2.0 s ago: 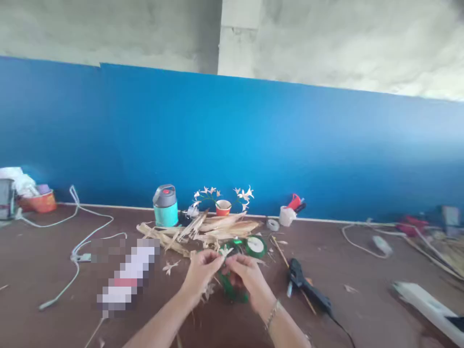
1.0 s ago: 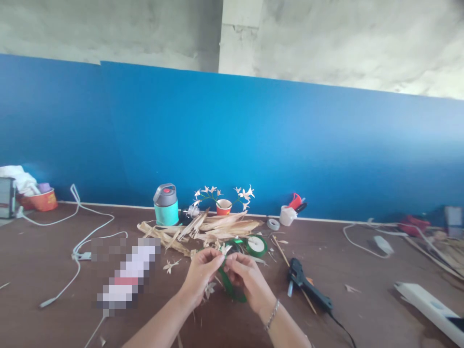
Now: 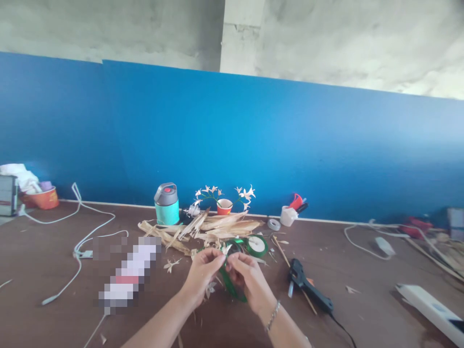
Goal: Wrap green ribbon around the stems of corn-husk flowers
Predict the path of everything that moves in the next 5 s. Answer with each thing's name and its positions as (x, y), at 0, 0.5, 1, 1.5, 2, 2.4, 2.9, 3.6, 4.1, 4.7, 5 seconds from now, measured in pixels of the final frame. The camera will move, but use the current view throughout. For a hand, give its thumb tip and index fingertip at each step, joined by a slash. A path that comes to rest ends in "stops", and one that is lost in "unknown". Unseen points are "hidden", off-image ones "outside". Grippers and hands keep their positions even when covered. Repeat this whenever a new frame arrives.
green satin ribbon: (228, 281) (227, 282) (221, 288) (220, 288) (221, 285) (221, 286) (221, 287) (222, 291) (223, 285) stops
right hand: (229, 258)/(231, 269) (232, 264)/(231, 269) (233, 263)/(230, 270) (229, 263)/(225, 269) (226, 259)/(225, 261) (230, 257)/(230, 268) (229, 261)/(231, 266) (231, 261)/(229, 270) (231, 255)/(227, 265) (230, 261)/(236, 269) (229, 259)/(233, 267)

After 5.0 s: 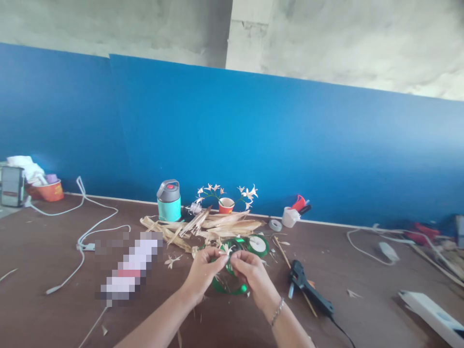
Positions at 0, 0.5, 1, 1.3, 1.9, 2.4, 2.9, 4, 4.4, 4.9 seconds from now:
right hand: (229, 258)/(234, 266) (232, 261)/(231, 264) (233, 262)/(230, 266) (232, 263)/(228, 269) (229, 263)/(224, 266) (230, 255)/(228, 259) (232, 258)/(230, 270) (230, 263)/(233, 268) (231, 255)/(229, 262) (229, 259)/(226, 260)

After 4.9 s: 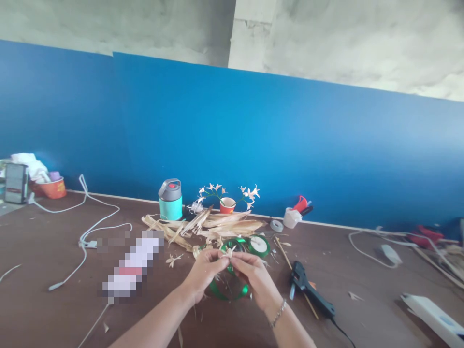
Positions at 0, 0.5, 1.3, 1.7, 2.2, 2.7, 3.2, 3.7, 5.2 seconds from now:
green satin ribbon: (230, 287) (233, 282) (234, 278) (234, 278) (234, 277) (233, 277) (230, 276) (232, 276) (234, 278)
right hand: (230, 259)/(227, 260) (231, 257)/(233, 263) (231, 258)/(235, 264) (231, 258)/(235, 263) (230, 259)/(235, 265) (241, 251)/(238, 257) (242, 248)/(238, 265) (237, 252)/(235, 259) (232, 262)/(233, 269)

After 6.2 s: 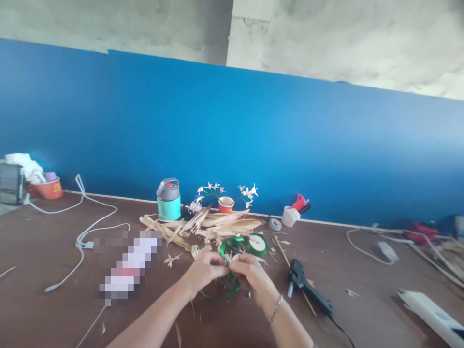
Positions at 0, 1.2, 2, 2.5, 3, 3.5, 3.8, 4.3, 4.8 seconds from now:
corn-husk flower sprig: (229, 263) (229, 263) (222, 252) stops
left hand: (230, 270)/(228, 274) (233, 274)/(227, 276) (228, 259)/(225, 265) (230, 261)/(227, 268) (228, 264)/(232, 274) (224, 255)/(224, 271) (224, 256)/(227, 266) (225, 256)/(227, 268) (224, 258)/(229, 265)
right hand: (230, 268)/(234, 271) (231, 270)/(234, 272) (231, 261)/(228, 255) (232, 268)/(232, 271) (230, 260)/(231, 267) (228, 253)/(231, 268) (227, 255)/(228, 256) (234, 260)/(227, 261) (234, 259)/(225, 261)

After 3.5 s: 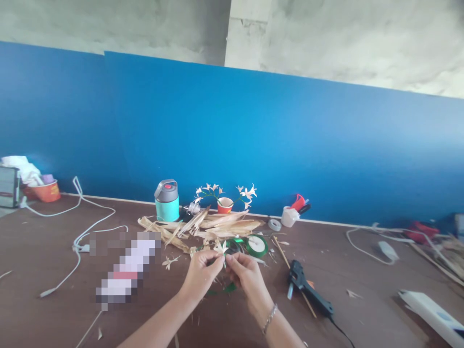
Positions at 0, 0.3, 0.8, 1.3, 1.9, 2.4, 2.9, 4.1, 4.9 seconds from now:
green satin ribbon: (229, 283) (228, 280) (230, 274) (230, 273) (228, 274) (227, 274) (229, 274) (225, 279) (225, 281)
left hand: (223, 257)/(223, 273) (222, 257)/(225, 268) (224, 258)/(226, 270) (223, 259)/(228, 266) (219, 254)/(220, 261) (217, 254)/(219, 257) (218, 255)/(221, 259) (228, 256)/(226, 267) (227, 258)/(226, 268)
right hand: (227, 254)/(230, 269) (226, 257)/(227, 257) (233, 262)/(226, 263) (233, 261)/(224, 263) (227, 265)/(217, 254) (224, 270)/(214, 254) (226, 270)/(217, 256) (229, 261)/(229, 264) (231, 260)/(233, 264)

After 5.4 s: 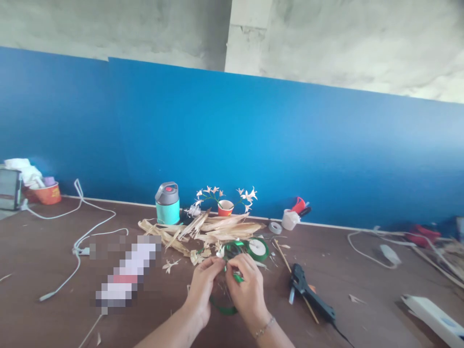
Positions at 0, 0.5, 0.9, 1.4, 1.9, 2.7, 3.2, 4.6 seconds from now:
corn-husk flower sprig: (220, 254) (215, 251) (226, 260) (231, 259) (228, 257) (219, 253) stops
green satin ribbon: (230, 281) (225, 271) (230, 287) (233, 287) (232, 285) (231, 281) (227, 279) (229, 277)
left hand: (226, 261)/(220, 272) (223, 253)/(221, 263) (229, 266)/(229, 275) (231, 267)/(233, 272) (227, 263)/(231, 268) (228, 259)/(225, 266) stops
right hand: (233, 267)/(228, 275) (231, 263)/(227, 265) (226, 266)/(226, 273) (228, 264)/(228, 263) (230, 263)/(227, 260) (228, 262)/(231, 268) (233, 263)/(230, 267) (232, 262)/(227, 267)

